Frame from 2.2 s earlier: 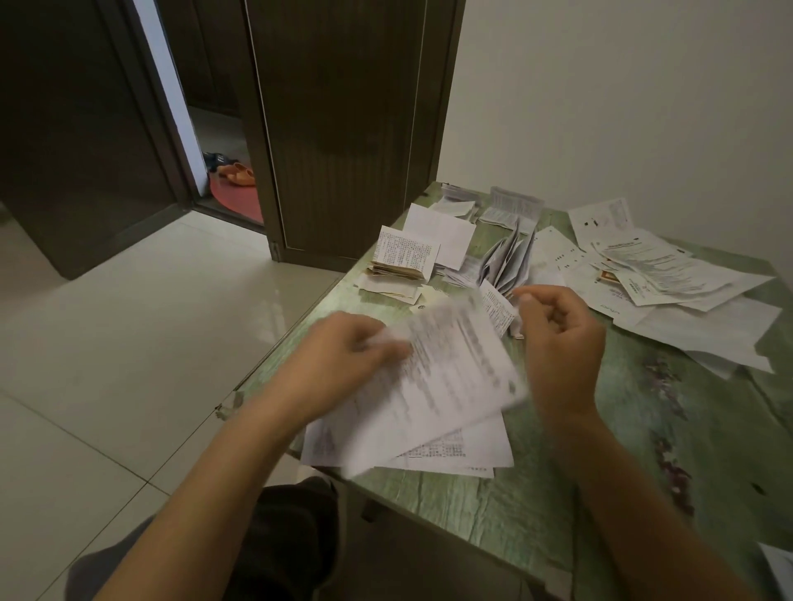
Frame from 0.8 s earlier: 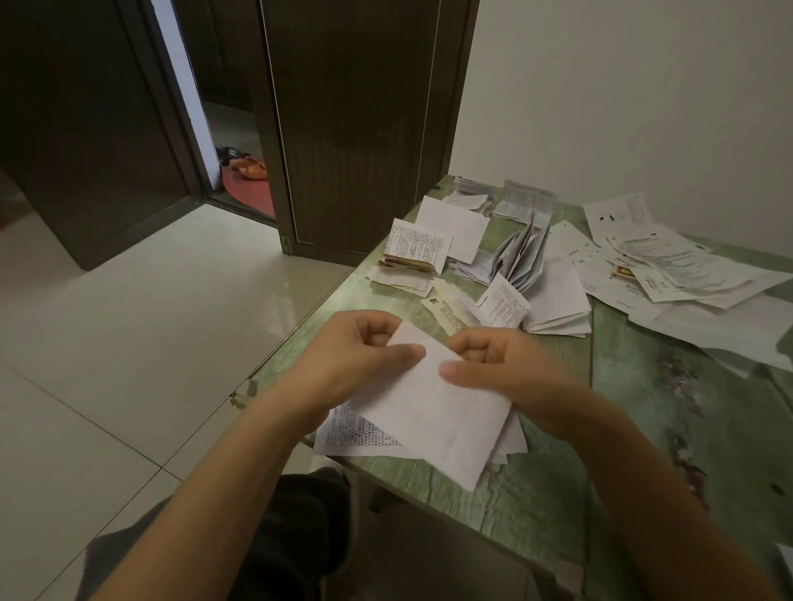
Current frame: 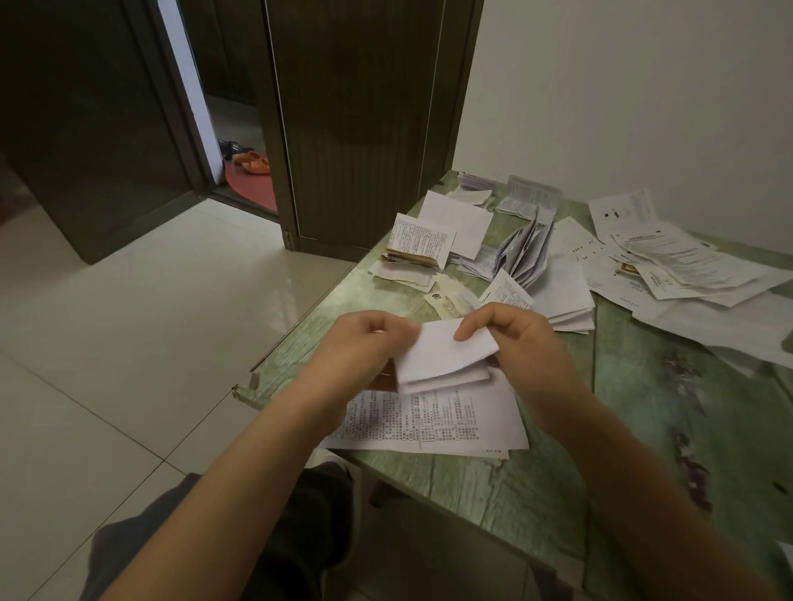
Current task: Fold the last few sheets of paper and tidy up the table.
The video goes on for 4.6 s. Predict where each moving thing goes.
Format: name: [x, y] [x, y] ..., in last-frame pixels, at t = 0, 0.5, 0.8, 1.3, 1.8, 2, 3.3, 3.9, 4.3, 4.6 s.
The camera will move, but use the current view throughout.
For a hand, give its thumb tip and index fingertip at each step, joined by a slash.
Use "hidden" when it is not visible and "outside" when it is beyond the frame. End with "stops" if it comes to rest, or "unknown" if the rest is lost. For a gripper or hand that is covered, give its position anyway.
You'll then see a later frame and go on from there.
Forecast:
white sheet with a blank back: [444, 353] [423, 356] [422, 326] [483, 288] [493, 282] stops
white sheet printed on both sides: [428, 415] [428, 415] [428, 415] [428, 415] [434, 402] [433, 394] [435, 356] [440, 406] [443, 328] [437, 347]
left hand: [420, 318]/[428, 336] [399, 321]/[406, 324] [387, 319]/[391, 320] [387, 311]/[406, 317] [432, 386]/[416, 328] [435, 384]/[418, 318] [375, 294]/[397, 301] [431, 330]/[436, 329] [432, 320]/[433, 322] [395, 322]/[424, 320]
right hand: [471, 330]/[452, 341] [449, 347]/[438, 342] [457, 332]/[444, 321] [511, 305]/[509, 284] [513, 311]/[500, 306] [506, 307]/[495, 304] [476, 318]/[458, 306] [448, 350]/[440, 351] [471, 310]/[468, 311] [472, 325]/[467, 322]

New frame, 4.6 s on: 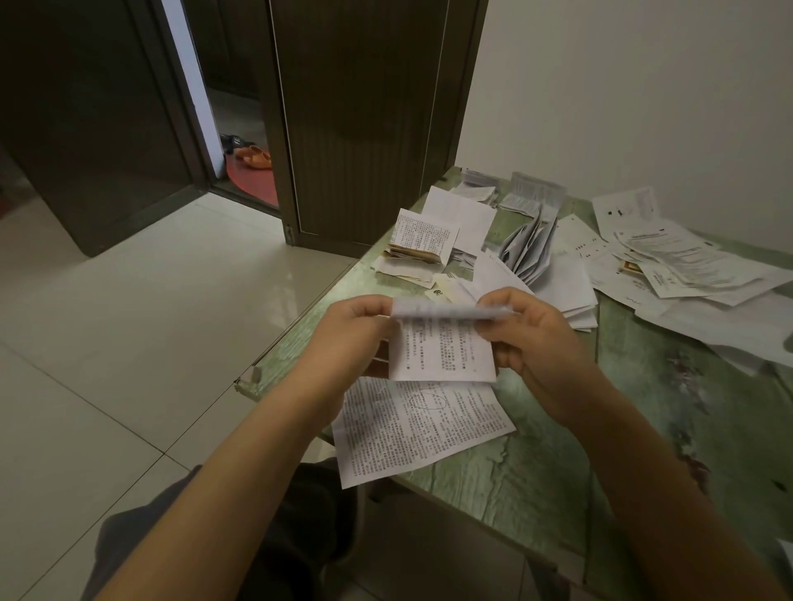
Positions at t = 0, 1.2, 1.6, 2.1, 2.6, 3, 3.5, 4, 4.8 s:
white sheet printed on both sides: [444, 341] [499, 264] [477, 311] [499, 286] stops
small printed leaflet with a logo: [419, 424] [419, 424] [419, 424] [423, 421] [430, 334] [439, 352] [463, 382] [466, 364] [452, 383]
left hand: [398, 318]/[427, 316] [407, 314]/[422, 322] [436, 374]/[419, 333] [431, 391]/[421, 367] [404, 306]/[406, 313] [389, 294]/[408, 309] [423, 292]/[435, 329] [430, 336]/[435, 345] [438, 339]/[438, 348]
right hand: [475, 321]/[470, 318] [526, 288]/[519, 276] [488, 320]/[489, 308] [531, 305]/[530, 306] [499, 284]/[466, 304] [470, 323]/[448, 316] [480, 316]/[458, 324] [476, 327]/[460, 319] [438, 339]/[439, 342]

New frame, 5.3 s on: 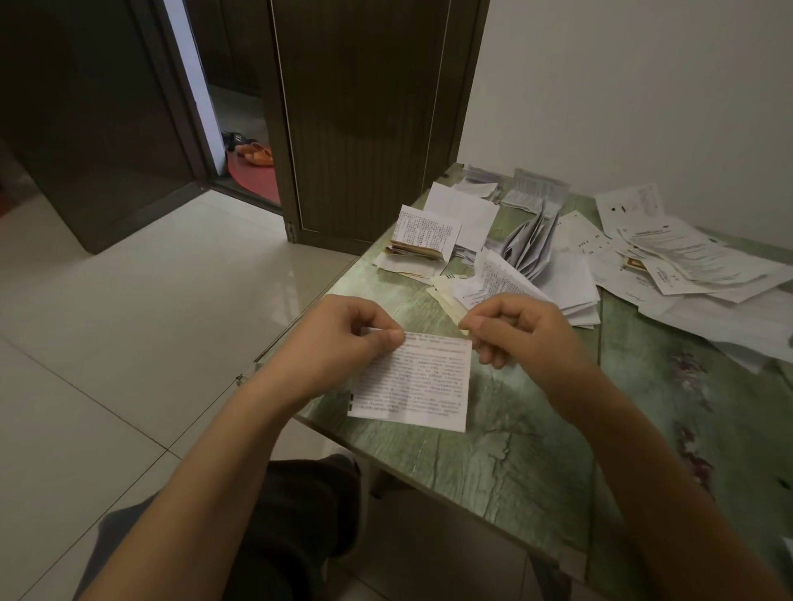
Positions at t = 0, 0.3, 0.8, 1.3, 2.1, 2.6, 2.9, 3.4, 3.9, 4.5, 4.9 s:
small printed leaflet with a logo: [411, 380] [439, 372] [450, 323] [433, 339] [439, 337] [444, 342] [438, 359] [436, 347] stops
left hand: [407, 330]/[410, 342] [392, 306]/[401, 317] [415, 318]/[446, 308] [422, 317]/[425, 310] [421, 299]/[432, 309] [370, 288]/[386, 296] [427, 306]/[435, 314] [605, 281]/[603, 290] [634, 286]/[629, 302] [626, 271]/[635, 292] [666, 253]/[634, 268]
right hand: [460, 327]/[456, 329] [452, 339]/[451, 337] [473, 319]/[460, 307] [469, 317]/[441, 334] [467, 329]/[465, 331] [474, 328]/[473, 335] [453, 334]/[462, 338] [679, 271]/[670, 253] [657, 261]/[664, 237] [723, 256]/[713, 253] [749, 286]/[707, 262]

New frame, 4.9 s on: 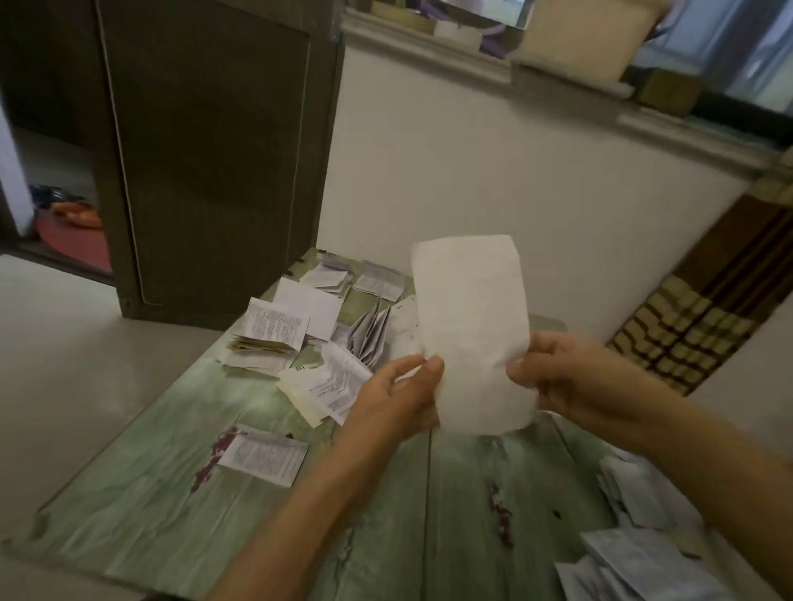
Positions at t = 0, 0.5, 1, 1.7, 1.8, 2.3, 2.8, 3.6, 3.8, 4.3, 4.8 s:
cream printed leaflet: [473, 335] [454, 408] [437, 444] [427, 417] [425, 422] [317, 407] [278, 440] [269, 445] stops
white leaflet with a black stripe: hidden hidden hidden hidden hidden [513, 401] [513, 401] [513, 401] [510, 394] [503, 380] [497, 423]
left hand: [447, 359]/[438, 362] [402, 405]/[427, 404] [423, 429]/[429, 409] [383, 414]/[401, 405] [366, 414]/[396, 409] [278, 372]/[274, 359] [244, 431]/[236, 406] [289, 390]/[275, 363] [279, 361]/[272, 351] [450, 424]/[457, 425] [486, 428]/[444, 413]
right hand: [504, 375]/[481, 357] [477, 406]/[453, 395] [472, 403]/[445, 420] [458, 414]/[449, 413] [465, 421]/[454, 431] [356, 420]/[333, 409] [286, 451]/[295, 434] [392, 368]/[397, 360] [433, 338]/[427, 336] [484, 427]/[482, 416] [494, 407]/[473, 398]

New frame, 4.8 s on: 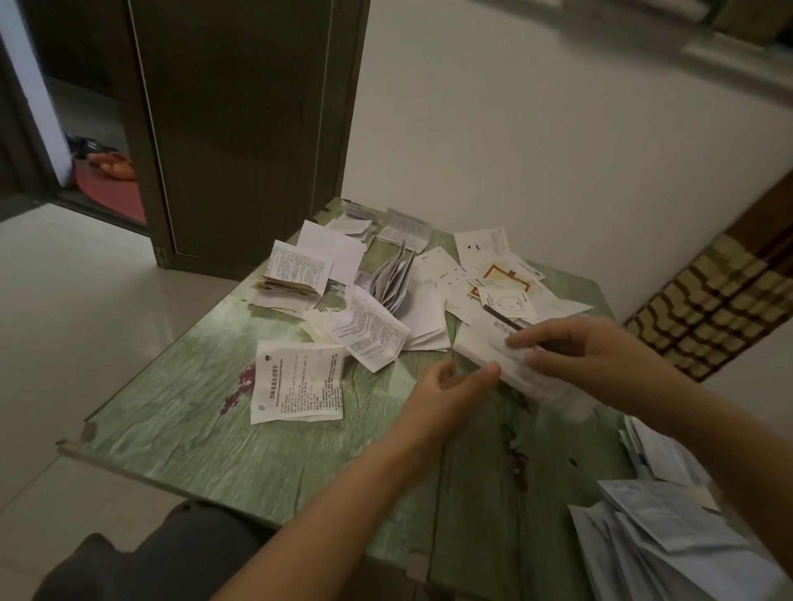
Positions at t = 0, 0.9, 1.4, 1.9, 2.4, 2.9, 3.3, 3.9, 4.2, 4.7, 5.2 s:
white leaflet with a black stripe: [520, 362] [468, 389] [429, 365] [431, 356] [380, 316] [361, 313] [355, 320] [415, 372] [427, 375] [435, 399] [407, 400]
left hand: [508, 368]/[465, 358] [454, 354]/[531, 350] [428, 334]/[455, 321] [413, 319]/[431, 336] [350, 304]/[369, 291] [334, 305]/[352, 293] [329, 304]/[343, 296] [389, 321]/[411, 332] [402, 357]/[416, 344] [382, 365]/[414, 352] [391, 358]/[404, 369]
right hand: [518, 350]/[497, 340] [470, 339]/[449, 355] [445, 328]/[441, 324] [468, 314]/[467, 330] [405, 367]/[432, 336] [374, 375]/[379, 373] [381, 381]/[381, 402] [444, 367]/[423, 363] [449, 374]/[442, 356] [462, 374]/[446, 365] [461, 387]/[445, 410]

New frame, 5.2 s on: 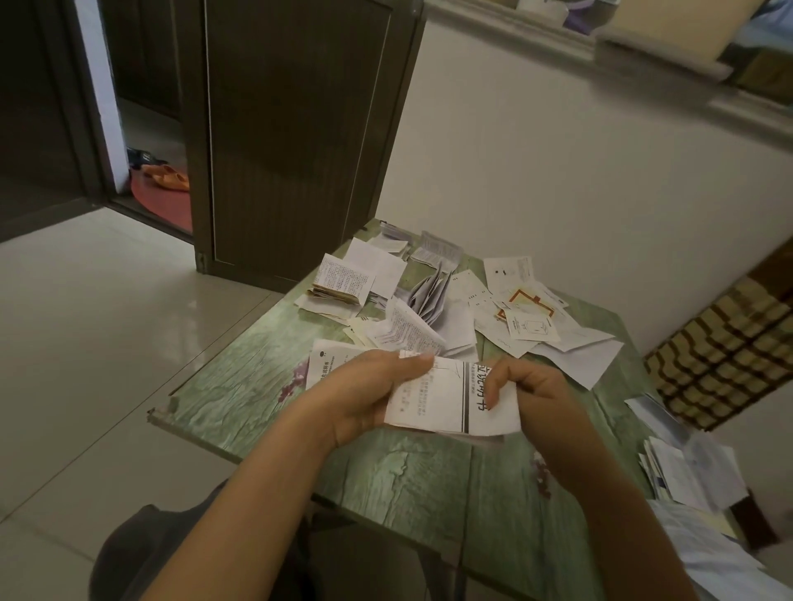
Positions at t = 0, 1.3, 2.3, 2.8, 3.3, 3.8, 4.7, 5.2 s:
cream printed leaflet: [332, 361] [332, 361] [332, 361] [332, 361] [332, 361] [378, 382] [429, 481] [385, 441]
white leaflet with a black stripe: [452, 397] [451, 435] [454, 474] [446, 482] [458, 487] [458, 487] [481, 459] [436, 426]
left hand: [435, 362]/[446, 372] [444, 347]/[428, 378] [415, 502]/[421, 444] [415, 489]/[393, 487] [363, 350]/[370, 301] [391, 353]/[388, 361] [447, 498]/[433, 418] [386, 413]/[385, 411]
right hand: [494, 393]/[484, 410] [442, 372]/[453, 393] [491, 455]/[492, 432] [462, 507]/[459, 433] [486, 461]/[494, 422] [470, 423]/[504, 383] [460, 505]/[462, 494] [419, 474]/[405, 461]

